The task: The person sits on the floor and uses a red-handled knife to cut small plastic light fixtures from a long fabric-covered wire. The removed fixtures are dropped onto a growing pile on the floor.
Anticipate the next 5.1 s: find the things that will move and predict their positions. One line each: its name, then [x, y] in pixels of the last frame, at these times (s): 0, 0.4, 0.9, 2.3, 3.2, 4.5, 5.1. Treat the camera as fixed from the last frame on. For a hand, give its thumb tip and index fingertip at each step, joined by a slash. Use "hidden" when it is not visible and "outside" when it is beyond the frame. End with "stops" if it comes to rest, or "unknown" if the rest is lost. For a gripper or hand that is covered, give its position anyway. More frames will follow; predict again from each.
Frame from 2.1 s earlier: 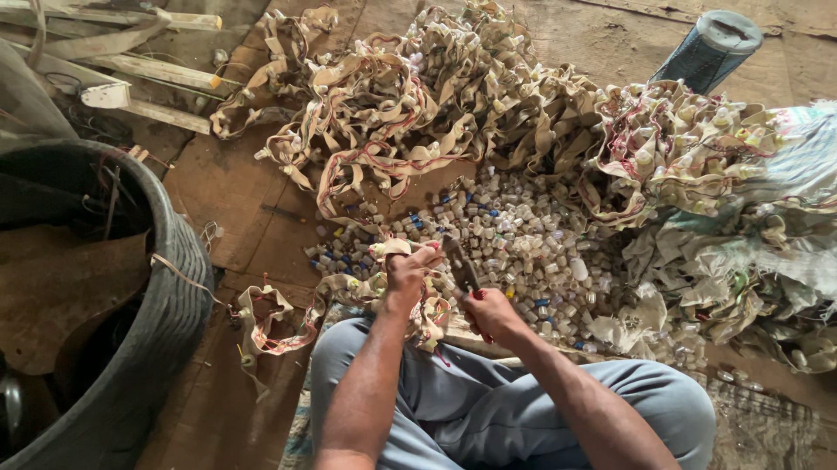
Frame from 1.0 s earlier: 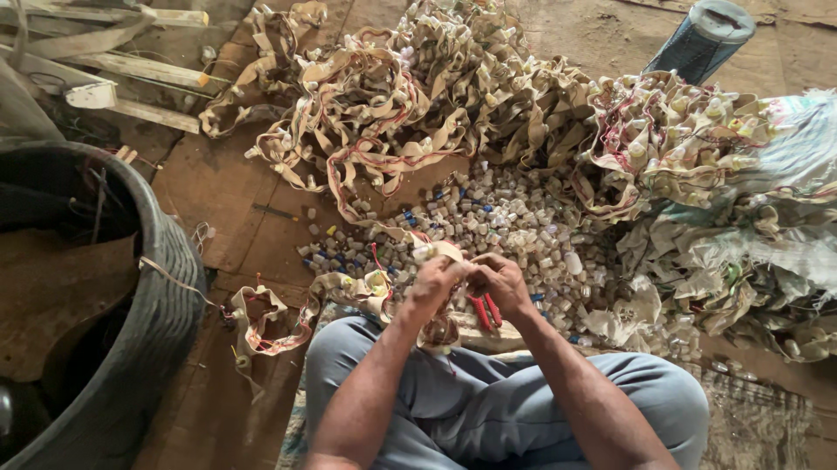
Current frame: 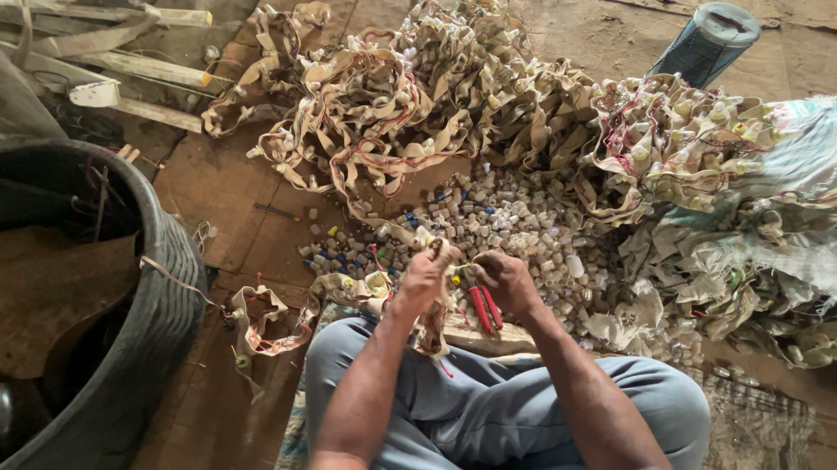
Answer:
red-handled cutting tool: [480, 300] [480, 300] [480, 280] [455, 283] [479, 273] hidden [487, 299]
long beige fabric-covered wire strip with small lights: [437, 252] [423, 251] [417, 249] [406, 241] [436, 246] [448, 254] [438, 251]
left hand: [453, 252]/[450, 268] [447, 261]/[444, 255] [439, 257]/[440, 254] [424, 246]/[424, 248] [439, 262]/[441, 263] [463, 259]/[462, 269] [455, 261]/[454, 259]
right hand: [475, 269]/[475, 264] [480, 275]/[490, 257] [472, 294]/[483, 296] [472, 311]/[474, 300] [475, 283]/[488, 266] [466, 267]/[464, 266] [477, 256]/[468, 267]

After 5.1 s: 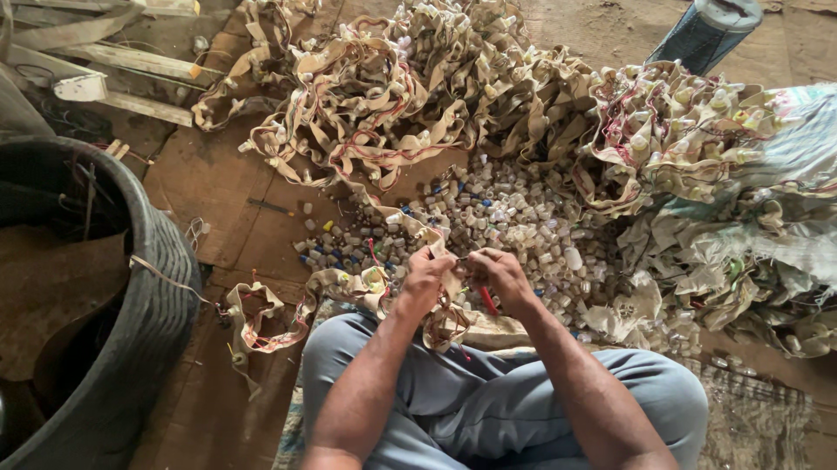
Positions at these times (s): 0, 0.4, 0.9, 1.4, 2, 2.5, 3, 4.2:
red-handled cutting tool: [485, 296] [479, 273] [480, 259] [450, 287] [444, 279] [479, 276] [477, 298] [477, 298]
long beige fabric-covered wire strip with small lights: [435, 248] [420, 245] [409, 243] [390, 240] [388, 240] [411, 238] [454, 250] [426, 251]
left hand: [453, 258]/[452, 256] [440, 251]/[437, 250] [431, 244]/[426, 245] [417, 243]/[407, 235] [413, 240]/[405, 237] [426, 249]/[417, 245] [455, 277]/[459, 270] [446, 259]/[442, 261]
right hand: [475, 254]/[467, 264] [480, 288]/[496, 267] [478, 281]/[474, 286] [462, 307]/[460, 308] [442, 301]/[451, 297] [470, 285]/[481, 291] [474, 254]/[477, 233] [468, 261]/[465, 252]

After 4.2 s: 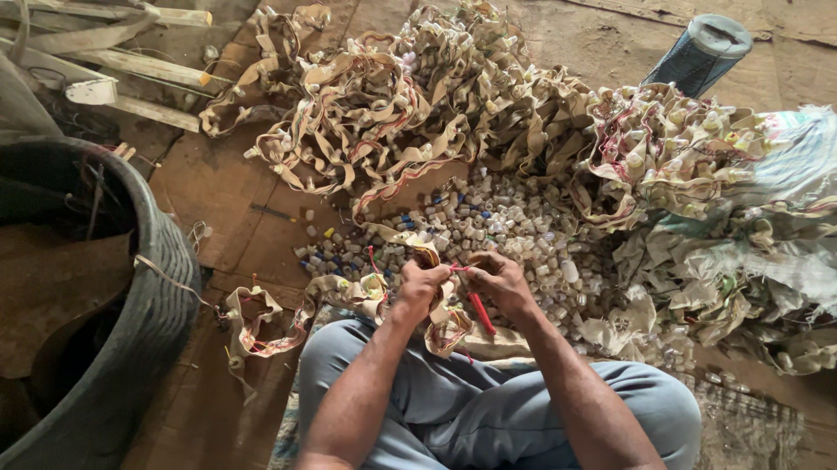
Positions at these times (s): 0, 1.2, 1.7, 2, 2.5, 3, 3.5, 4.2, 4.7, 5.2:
red-handled cutting tool: [477, 305] [448, 281] [449, 279] [450, 279] [452, 285] [452, 290] [457, 275] [478, 307] stops
long beige fabric-covered wire strip with small lights: [428, 257] [393, 244] [392, 245] [392, 245] [395, 240] [396, 238] [395, 237] [435, 244] [449, 265] [445, 257]
left hand: [448, 266]/[443, 267] [406, 244]/[404, 240] [405, 243]/[399, 235] [413, 249]/[408, 252] [420, 252]/[407, 240] [411, 258]/[406, 259] [422, 248]/[407, 234] [438, 265]/[437, 264] [461, 262]/[462, 279] [446, 263]/[452, 258]
right hand: [469, 268]/[466, 259] [451, 307]/[453, 307] [453, 305]/[449, 304] [449, 303]/[453, 307] [453, 308]/[464, 310] [450, 314]/[459, 315] [453, 292]/[461, 309] [479, 279]/[485, 273] [469, 273]/[467, 270] [498, 253]/[512, 241]

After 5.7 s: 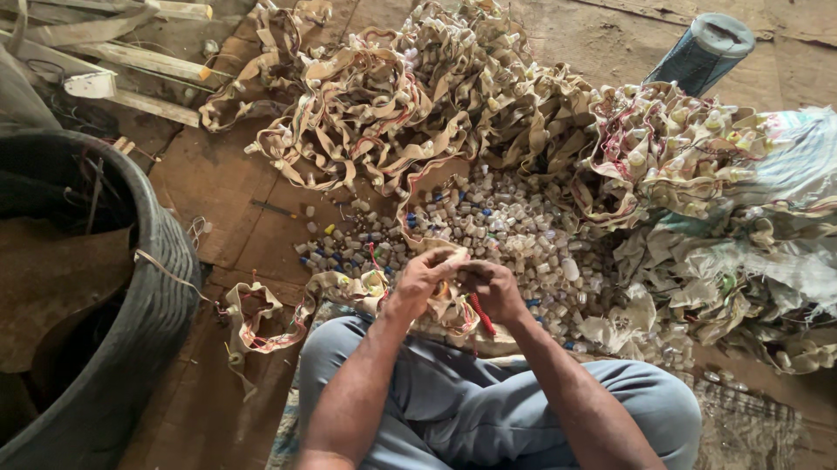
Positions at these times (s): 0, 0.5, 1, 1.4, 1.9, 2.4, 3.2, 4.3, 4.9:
red-handled cutting tool: [480, 311] [480, 311] [479, 299] [480, 295] [483, 262] [460, 290] [454, 289] [479, 300] [479, 300]
long beige fabric-covered wire strip with small lights: [449, 260] [438, 254] [414, 249] [413, 247] [404, 250] [392, 244] [398, 248] [448, 255] [448, 265]
left hand: [455, 261]/[458, 251] [451, 268]/[440, 239] [431, 254]/[411, 234] [428, 253]/[408, 231] [423, 250]/[406, 231] [412, 248]/[397, 235] [418, 249]/[405, 235] [447, 283]/[462, 264] [456, 262]/[453, 284]
right hand: [464, 276]/[458, 268] [469, 270]/[462, 260] [481, 308]/[503, 293] [476, 311]/[500, 294] [481, 284]/[478, 300] [470, 318]/[469, 316] [460, 314]/[464, 317] [479, 262]/[470, 259] [467, 274]/[459, 279]

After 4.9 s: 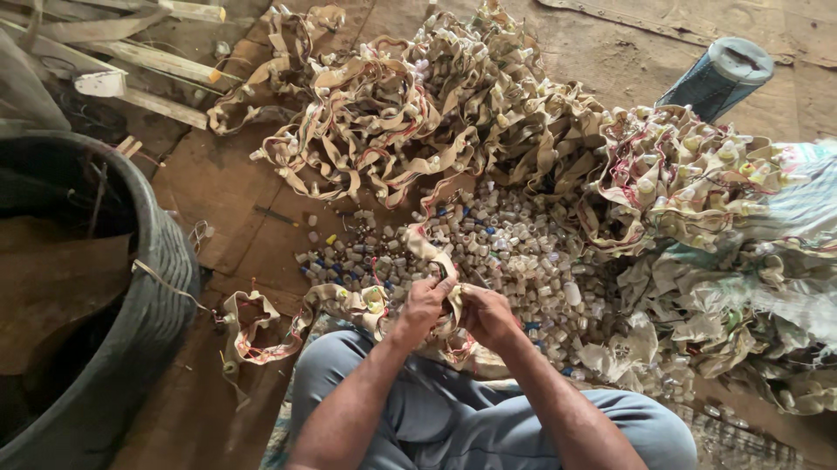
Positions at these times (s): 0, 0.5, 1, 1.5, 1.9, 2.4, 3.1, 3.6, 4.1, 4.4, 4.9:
red-handled cutting tool: [476, 315] [476, 315] [476, 315] [473, 285] [454, 294] [456, 298] [457, 283] [482, 318] stops
long beige fabric-covered wire strip with small lights: [446, 277] [439, 271] [420, 263] [403, 255] [391, 249] [398, 250] [395, 251] [442, 253] [456, 266] stops
left hand: [454, 275]/[450, 296] [453, 280]/[451, 285] [441, 278]/[432, 278] [422, 262]/[411, 262] [411, 256]/[404, 248] [415, 258]/[408, 257] [415, 258]/[410, 252] [434, 274]/[443, 269] [462, 278]/[468, 285] [456, 272]/[464, 275] [456, 273]/[460, 271]
right hand: [465, 287]/[458, 292] [466, 278]/[460, 280] [477, 273]/[473, 272] [476, 304]/[481, 315] [454, 315]/[463, 318] [455, 318]/[460, 318] [454, 303]/[459, 315] [469, 284]/[487, 264] [468, 284]/[462, 280] [467, 285]/[466, 279] [476, 288]/[470, 274]

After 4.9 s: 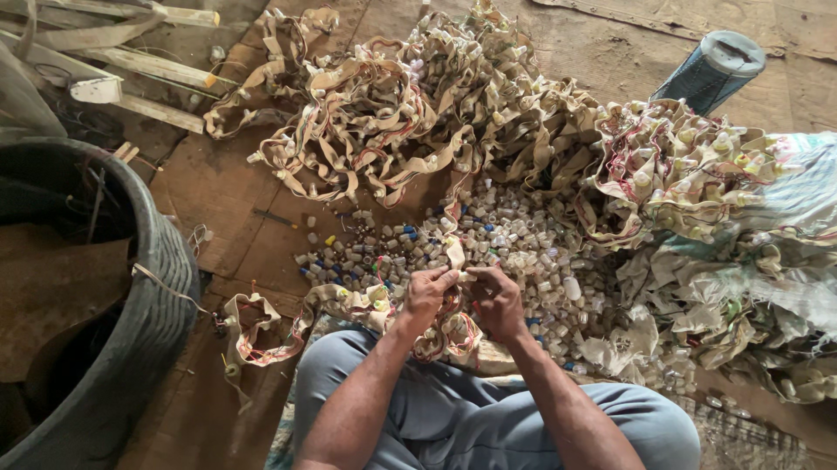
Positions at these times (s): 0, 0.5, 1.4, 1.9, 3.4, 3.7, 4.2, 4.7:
red-handled cutting tool: [483, 316] [483, 316] [477, 302] [474, 295] [457, 292] [472, 287] [486, 318] [486, 318]
long beige fabric-covered wire strip with small lights: [455, 265] [449, 262] [437, 265] [409, 258] [404, 254] [405, 253] [454, 262] [470, 269]
left hand: [456, 272]/[459, 270] [452, 269]/[458, 270] [452, 278]/[451, 273] [429, 260]/[422, 260] [420, 256]/[415, 253] [420, 259]/[419, 256] [442, 288]/[457, 273] [468, 279]/[464, 279]
right hand: [476, 287]/[470, 273] [492, 275]/[501, 255] [469, 275]/[461, 279] [477, 312]/[490, 308] [461, 316]/[470, 296] [461, 296]/[464, 307] [480, 282]/[489, 269] [482, 273]/[478, 268]

